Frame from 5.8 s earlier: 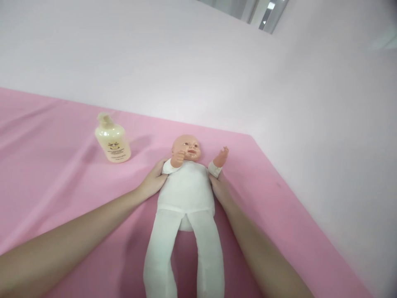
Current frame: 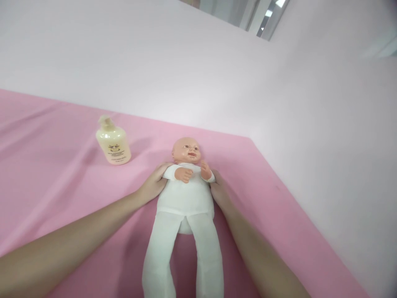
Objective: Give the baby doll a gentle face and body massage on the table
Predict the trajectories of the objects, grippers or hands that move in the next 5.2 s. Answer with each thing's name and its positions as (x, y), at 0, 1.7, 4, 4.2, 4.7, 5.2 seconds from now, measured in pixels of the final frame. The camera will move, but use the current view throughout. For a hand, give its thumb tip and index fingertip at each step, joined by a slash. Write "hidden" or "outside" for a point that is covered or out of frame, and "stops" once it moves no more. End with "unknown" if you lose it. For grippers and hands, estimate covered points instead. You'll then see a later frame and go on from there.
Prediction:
left hand: (169, 175)/(177, 166) (169, 166)/(168, 157) (175, 170)/(174, 151) (188, 158)/(185, 141) (186, 151)/(189, 144) (186, 151)/(183, 139)
right hand: (209, 179)/(205, 170) (210, 171)/(208, 168) (226, 174)/(244, 166) (216, 165)/(227, 152) (193, 149)/(197, 141) (194, 152)/(201, 145)

